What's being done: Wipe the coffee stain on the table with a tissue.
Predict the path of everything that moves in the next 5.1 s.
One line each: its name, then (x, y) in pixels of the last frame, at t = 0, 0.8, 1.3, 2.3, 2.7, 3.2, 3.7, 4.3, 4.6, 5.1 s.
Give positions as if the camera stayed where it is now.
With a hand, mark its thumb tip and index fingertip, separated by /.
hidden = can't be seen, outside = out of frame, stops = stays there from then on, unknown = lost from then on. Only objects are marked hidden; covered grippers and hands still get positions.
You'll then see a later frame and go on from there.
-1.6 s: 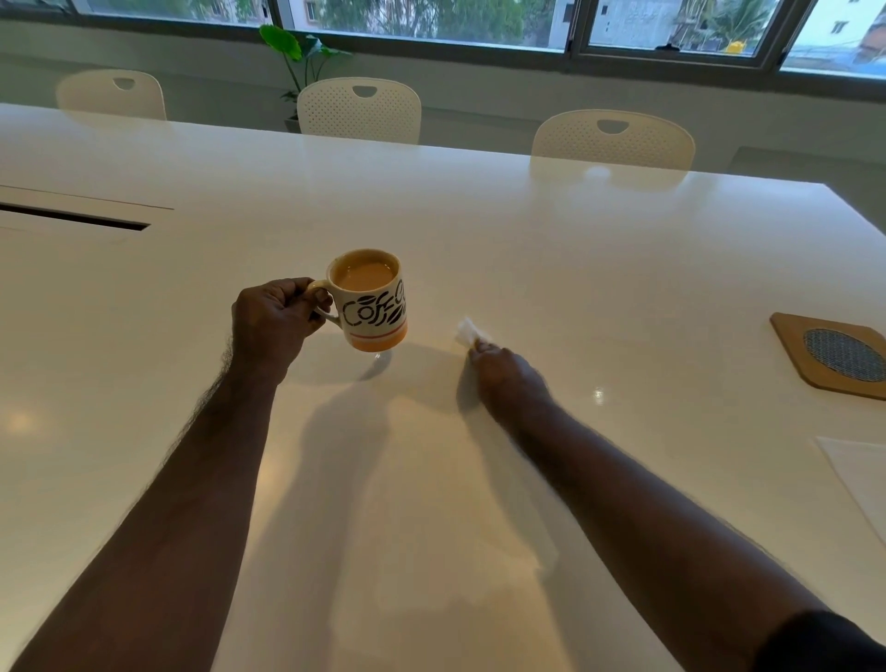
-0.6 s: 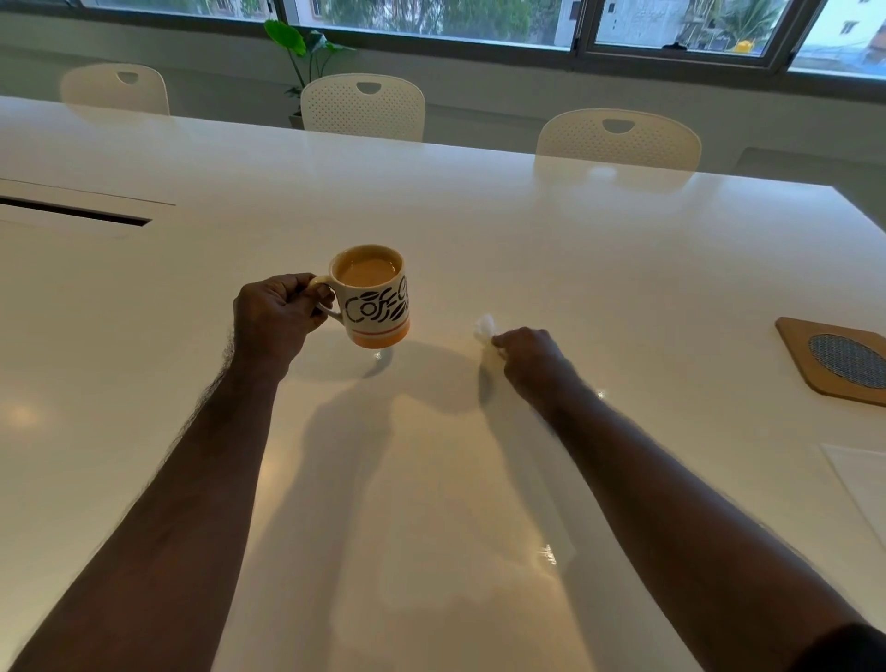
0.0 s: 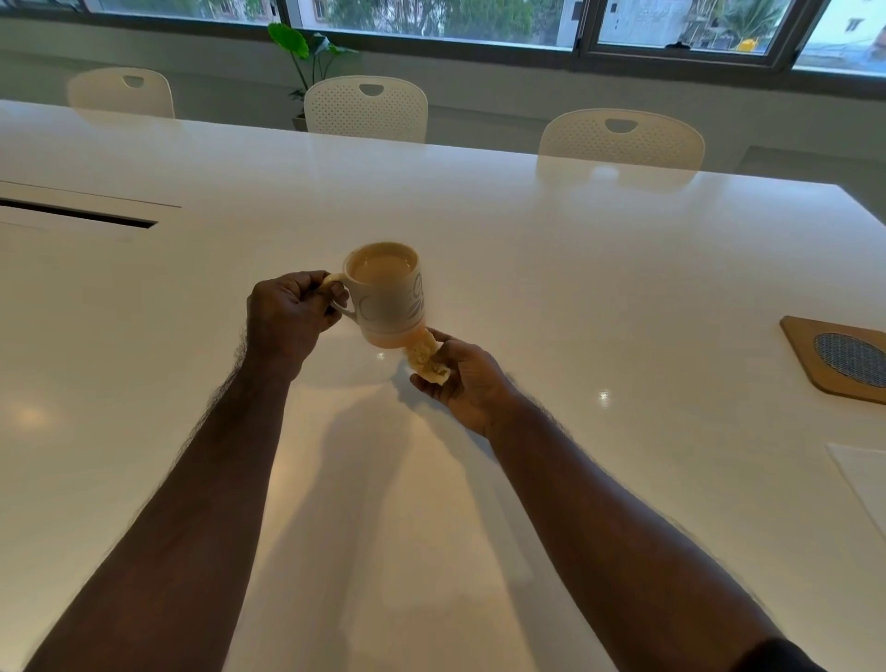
coffee mug with lettering: (386, 294) (388, 290) (390, 287) (396, 288) (405, 287) (396, 283) (391, 280) (404, 281) (392, 282) (394, 313)
crumpled stained tissue: (426, 358) (442, 351) (440, 350) (438, 337) (413, 342) (380, 349) (434, 342) (409, 355) (395, 362) (520, 340)
left hand: (337, 280)/(341, 276) (336, 277)/(340, 270) (339, 273)/(342, 267) (345, 273)/(347, 267) (351, 271)/(356, 264) (343, 267)/(344, 258) (337, 264)/(339, 257) (349, 265)/(351, 256) (340, 269)/(339, 259) (349, 304)/(348, 296)
right hand: (430, 357)/(418, 338) (433, 355)/(429, 329) (431, 355)/(432, 331) (420, 327)/(424, 318) (412, 332)/(415, 317) (376, 345)/(382, 335) (425, 335)/(423, 335) (408, 325)/(409, 314) (392, 365)/(392, 360) (533, 344)/(530, 331)

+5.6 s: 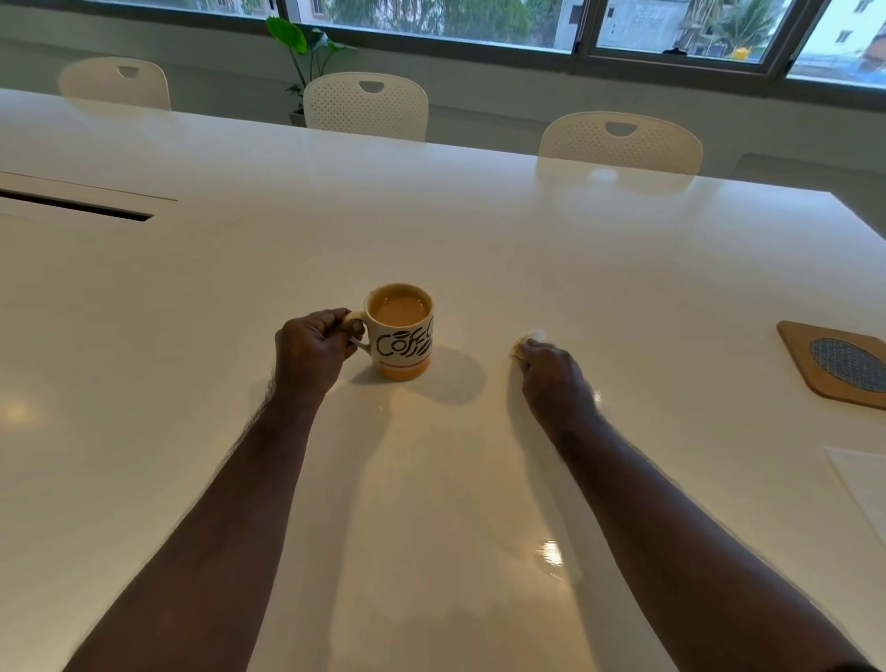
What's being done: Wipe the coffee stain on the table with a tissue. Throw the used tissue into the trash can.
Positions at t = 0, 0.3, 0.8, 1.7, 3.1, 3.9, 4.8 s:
crumpled stained tissue: (527, 345) (455, 370) (398, 443) (863, 581) outside outside hidden
left hand: (354, 324)/(355, 316) (353, 326)/(352, 317) (356, 323)/(355, 310) (522, 462)/(542, 441) outside outside outside
right hand: (531, 359)/(517, 359) (459, 391)/(446, 388) (418, 469)/(390, 440) (885, 635)/(874, 587) unknown

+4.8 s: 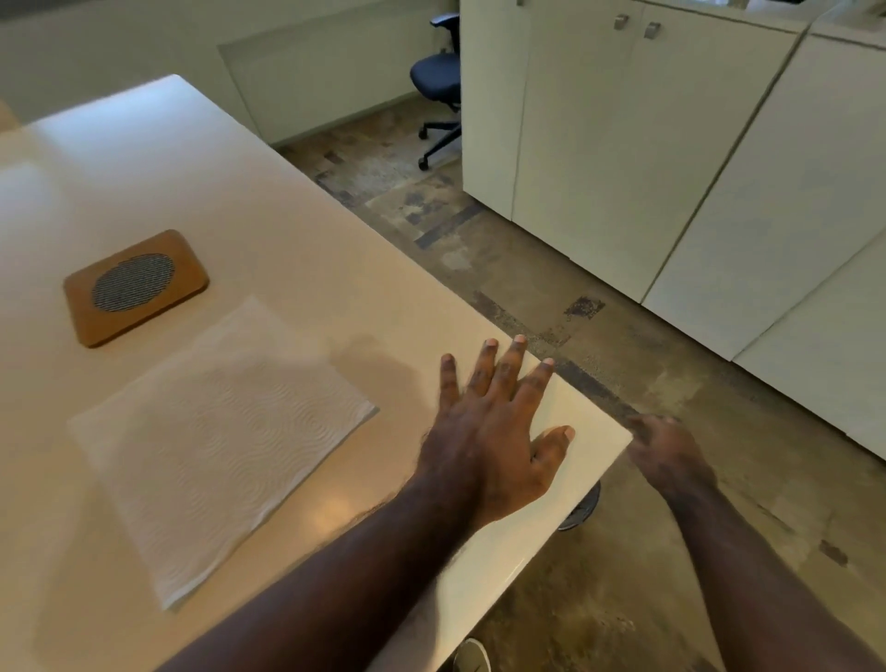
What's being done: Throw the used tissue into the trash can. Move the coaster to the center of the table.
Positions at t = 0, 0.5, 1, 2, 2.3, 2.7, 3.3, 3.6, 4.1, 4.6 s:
square wooden coaster: (134, 284) (134, 284) (134, 284) (134, 284) (134, 284) (134, 284) (134, 284) (134, 284) (130, 283) (13, 329)
left hand: (569, 426)/(550, 354) (474, 461)/(475, 398) (54, 605)/(40, 504) outside outside outside (83, 354)/(63, 336) (80, 339)/(79, 342) (62, 328)/(52, 335) outside
right hand: (630, 432)/(629, 421) (645, 341)/(648, 319) (214, 466)/(276, 366) outside outside outside/(3, 385) (135, 306)/(183, 253) (164, 277)/(198, 257) (178, 274)/(200, 257) (86, 315)/(113, 292)

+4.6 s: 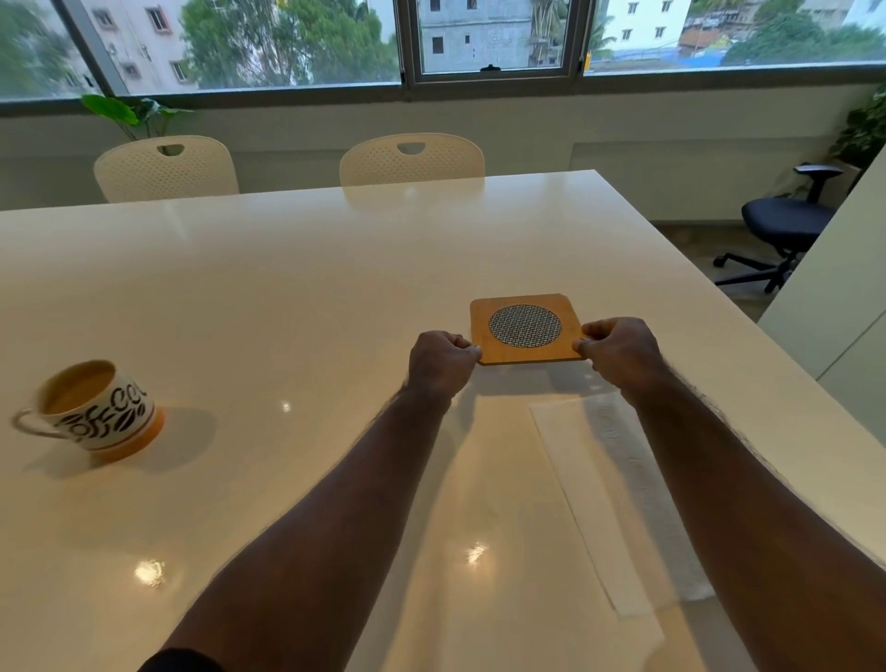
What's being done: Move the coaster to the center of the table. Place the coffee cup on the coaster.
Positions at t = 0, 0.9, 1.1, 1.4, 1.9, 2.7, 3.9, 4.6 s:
square wooden coaster: (525, 327) (313, 451) (292, 473) (285, 486) (284, 498) (246, 514) stops
left hand: (481, 347)/(477, 353) (261, 491)/(251, 486) (244, 513)/(236, 508) (245, 522)/(232, 519) (253, 530)/(244, 523) (240, 520)/(230, 492) (20, 430)/(3, 406) (24, 421)/(24, 409)
right hand: (574, 341)/(586, 330) (382, 467)/(405, 435) (362, 490)/(390, 456) (364, 508)/(392, 472) (367, 516)/(395, 478) (356, 504)/(388, 457) (88, 443)/(149, 359) (92, 431)/(131, 368)

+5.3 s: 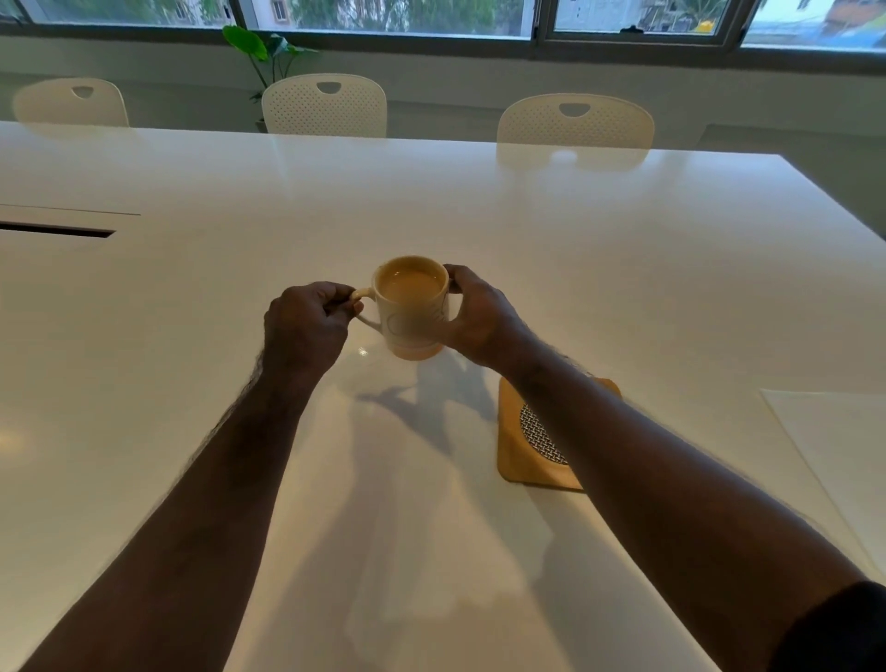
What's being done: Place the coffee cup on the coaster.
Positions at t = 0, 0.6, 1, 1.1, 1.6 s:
coffee mug with lettering: (413, 306) (557, 375) (573, 388) stops
left hand: (363, 301)/(356, 290) (504, 359)/(499, 346) (519, 371)/(513, 356) (519, 371)/(513, 356) (523, 378)/(517, 365)
right hand: (414, 329)/(440, 272) (553, 401)/(586, 333) (566, 416)/(599, 346) (566, 416)/(600, 347) (569, 421)/(604, 352)

